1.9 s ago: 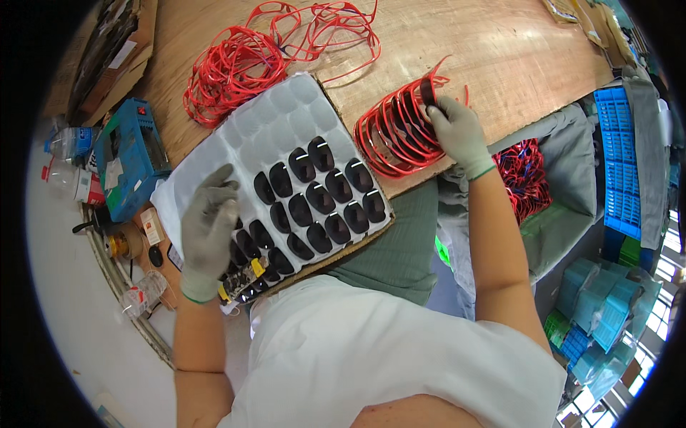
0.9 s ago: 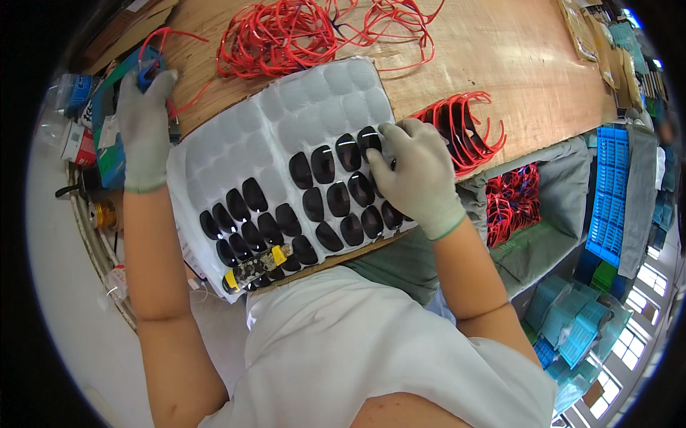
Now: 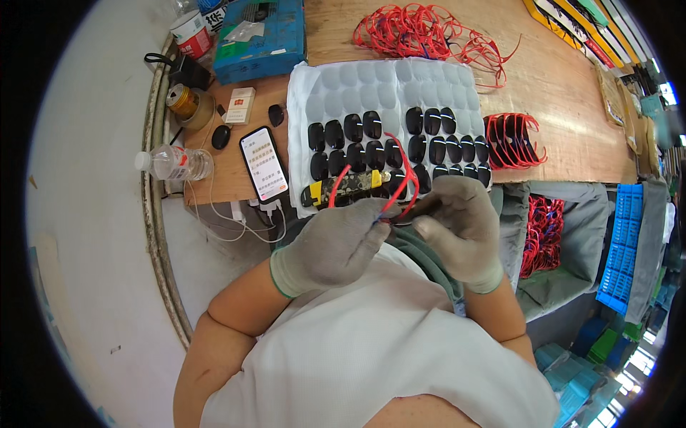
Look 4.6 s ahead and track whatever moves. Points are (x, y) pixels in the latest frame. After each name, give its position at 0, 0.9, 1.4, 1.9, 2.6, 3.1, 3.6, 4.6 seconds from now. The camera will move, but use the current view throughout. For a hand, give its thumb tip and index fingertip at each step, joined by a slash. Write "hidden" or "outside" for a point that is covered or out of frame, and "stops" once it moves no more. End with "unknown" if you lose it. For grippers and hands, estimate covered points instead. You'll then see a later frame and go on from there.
red and blue sunglasses frame: (377, 217) (366, 277) (376, 265) (370, 272) (398, 293) (466, 227) (450, 232) (428, 256)
dark lens: (420, 207) (386, 268) (397, 258) (399, 261) (428, 281) (452, 247) hidden hidden
dark lens: (372, 124) (372, 124) (372, 124) (372, 124) (372, 124) (362, 121) (418, 221) (405, 240)
left hand: (378, 222)/(386, 206) (360, 284)/(378, 267) (373, 276)/(387, 260) (381, 282)/(400, 247) (400, 293)/(413, 276) (368, 130)/(349, 112) (419, 215)/(412, 196) (400, 228)/(398, 230)
right hand: (421, 219)/(428, 187) (405, 260)/(383, 268) (416, 244)/(392, 255) (402, 273)/(396, 271) (432, 295)/(439, 265) (451, 261)/(458, 210) (433, 244)/(436, 213) (419, 259)/(419, 253)

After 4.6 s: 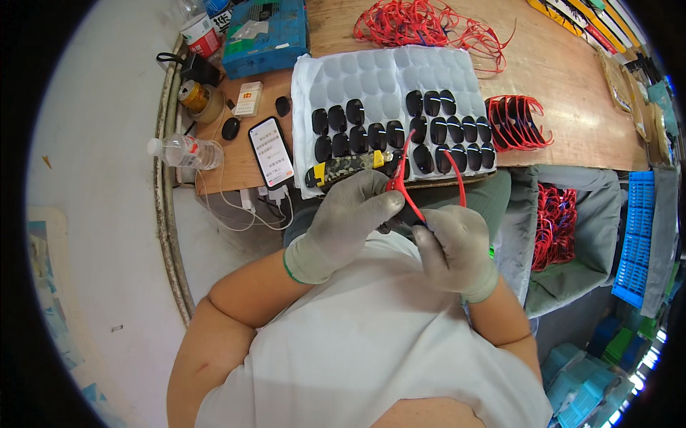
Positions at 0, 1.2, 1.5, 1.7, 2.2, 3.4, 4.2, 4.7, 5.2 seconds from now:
red and blue sunglasses frame: (427, 223) (455, 250) (467, 219) (488, 182) (544, 125) (539, 120) stops
red and blue sunglasses frame: hidden hidden hidden hidden hidden (407, 159) (386, 207) (384, 231) (378, 236)
dark lens: (405, 212) (436, 226) (449, 194) (466, 168) (540, 110) hidden hidden hidden hidden
dark lens: (448, 102) (448, 102) (448, 102) (448, 102) (448, 102) (449, 99) (412, 206) (405, 223) (401, 230)
left hand: (398, 196)/(397, 201) (422, 245)/(439, 217) (442, 216)/(450, 192) (465, 177)/(471, 158) (341, 23)/(335, 34) (411, 172)/(414, 150) (381, 217)/(385, 210) (373, 245)/(385, 231) (370, 243)/(389, 234)
right hand: (420, 231)/(419, 223) (447, 263)/(433, 242) (466, 232)/(444, 200) (476, 191)/(464, 178) (544, 117)/(544, 117) (452, 111)/(462, 101) (425, 219)/(420, 192) (430, 220)/(396, 221) (434, 217)/(398, 220)

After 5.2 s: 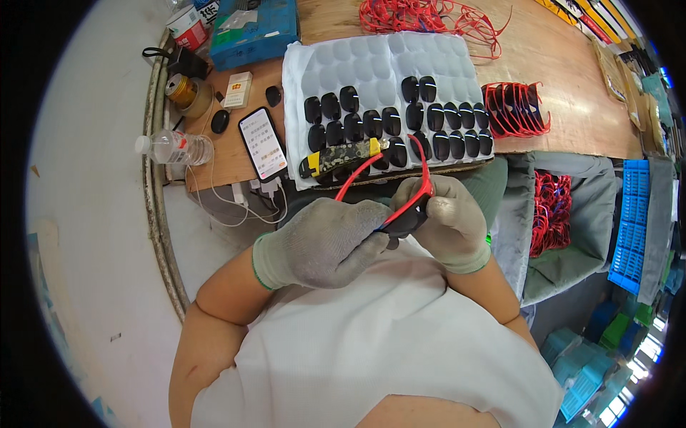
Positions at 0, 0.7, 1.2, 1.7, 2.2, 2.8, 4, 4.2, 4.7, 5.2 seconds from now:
red and blue sunglasses frame: (381, 227) (401, 215) (402, 219) (442, 227) (440, 230) (462, 174) (457, 215) (456, 221) (459, 207) (464, 222)
dark lens: (405, 220) (426, 205) (432, 211) (460, 207) (460, 217) (467, 184) hidden hidden hidden hidden
dark lens: (348, 100) (348, 100) (348, 100) (348, 100) (348, 100) (343, 94) (437, 192) (442, 197) (443, 199) (454, 193)
left hand: (372, 235)/(391, 225) (389, 231)/(409, 214) (401, 242)/(412, 210) (424, 238)/(443, 201) (433, 240)/(429, 224) (350, 96)/(334, 86) (431, 171)/(426, 172) (438, 176)/(427, 178) (430, 193)/(424, 197) (441, 217)/(440, 211)
right hand: (439, 206)/(400, 210) (452, 197)/(419, 204) (441, 223)/(424, 206) (451, 221)/(443, 226) (464, 209)/(476, 173) (459, 207)/(474, 141) (443, 220)/(431, 207) (444, 224)/(440, 206) (447, 216)/(445, 204) (448, 224)/(449, 214)

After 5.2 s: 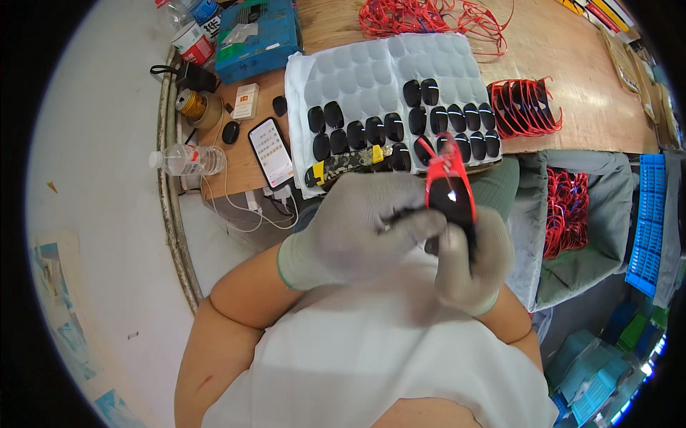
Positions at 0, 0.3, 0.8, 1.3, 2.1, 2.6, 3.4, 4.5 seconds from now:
red and blue sunglasses frame: (463, 230) (472, 269) (516, 132) (553, 105) stops
red and blue sunglasses frame: hidden hidden hidden (351, 7) (345, 115) (383, 175) (377, 198) (404, 195)
dark lens: (450, 202) (444, 243) (512, 123) (545, 85) hidden hidden hidden hidden
dark lens: (430, 92) (430, 92) (430, 92) (430, 92) (425, 126) (417, 170) (395, 185) (421, 177)
left hand: (433, 228)/(434, 221) (427, 273)/(443, 243) (362, 70)/(374, 57) (346, 6)/outside (358, 133)/(361, 88) (389, 197)/(385, 189) (381, 211)/(387, 194) (404, 211)/(412, 166)
right hand: (444, 234)/(445, 223) (436, 266)/(444, 250) (529, 144)/(531, 120) (545, 98)/(549, 84) (410, 149)/(406, 111) (430, 169)/(416, 177) (410, 170)/(401, 193) (420, 197)/(411, 196)

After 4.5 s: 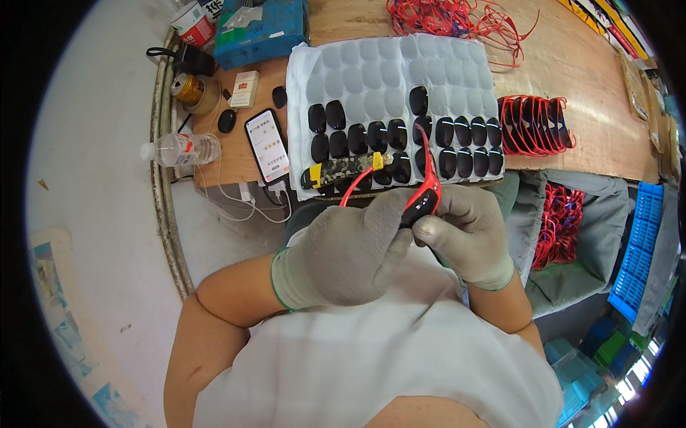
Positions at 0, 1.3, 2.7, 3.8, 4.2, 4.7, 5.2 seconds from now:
red and blue sunglasses frame: (401, 223) (452, 218) (447, 218) (478, 260) (484, 208) (478, 205) (459, 170)
dark lens: (420, 208) (452, 232) hidden hidden hidden hidden (470, 195)
dark lens: (336, 114) (338, 109) (428, 197) (465, 223) (466, 182) (459, 176) (452, 131)
left hand: (399, 239)/(412, 193) (343, 112)/(329, 100) (416, 178)/(418, 178) (461, 250)/(451, 238) (449, 198)/(452, 203) (438, 179)/(442, 182) (443, 121)/(443, 102)
right hand: (417, 227)/(408, 223) (453, 240)/(444, 184) (431, 213)/(428, 202) (464, 264)/(476, 255) (464, 222)/(462, 216) (455, 205)/(454, 204) (469, 207)/(461, 154)

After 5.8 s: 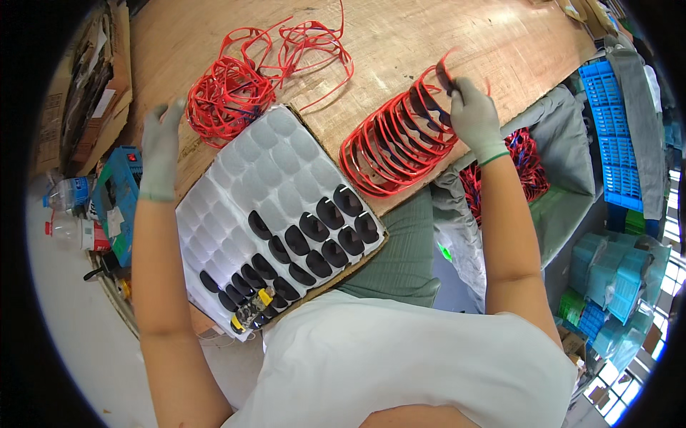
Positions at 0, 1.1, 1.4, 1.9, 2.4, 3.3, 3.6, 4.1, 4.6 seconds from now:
red and blue sunglasses frame: hidden hidden hidden hidden (130, 144) (237, 339) (266, 351) (270, 391) (273, 377)
pile of red frames: (236, 96) (202, 122) (201, 131) (206, 127) (186, 144) stops
dark lens: (259, 225) (259, 225) (259, 225) (259, 225) (257, 222) (268, 317) (276, 352) (279, 386) (280, 373)
left hand: (185, 103)/(176, 106) (180, 127)/(170, 115) (175, 140)/(173, 130) (177, 155)/(180, 151) (144, 140)/(144, 146) (245, 344)/(245, 332) (269, 358)/(275, 349) (277, 393)/(282, 388) (275, 387)/(286, 372)
right hand: (451, 95)/(449, 88) (257, 66)/(271, 29) (254, 73)/(251, 49) (349, 154)/(346, 136) (265, 232)/(265, 210) (305, 298)/(288, 292) (292, 359)/(280, 352) (276, 383)/(276, 381) (279, 370)/(282, 367)

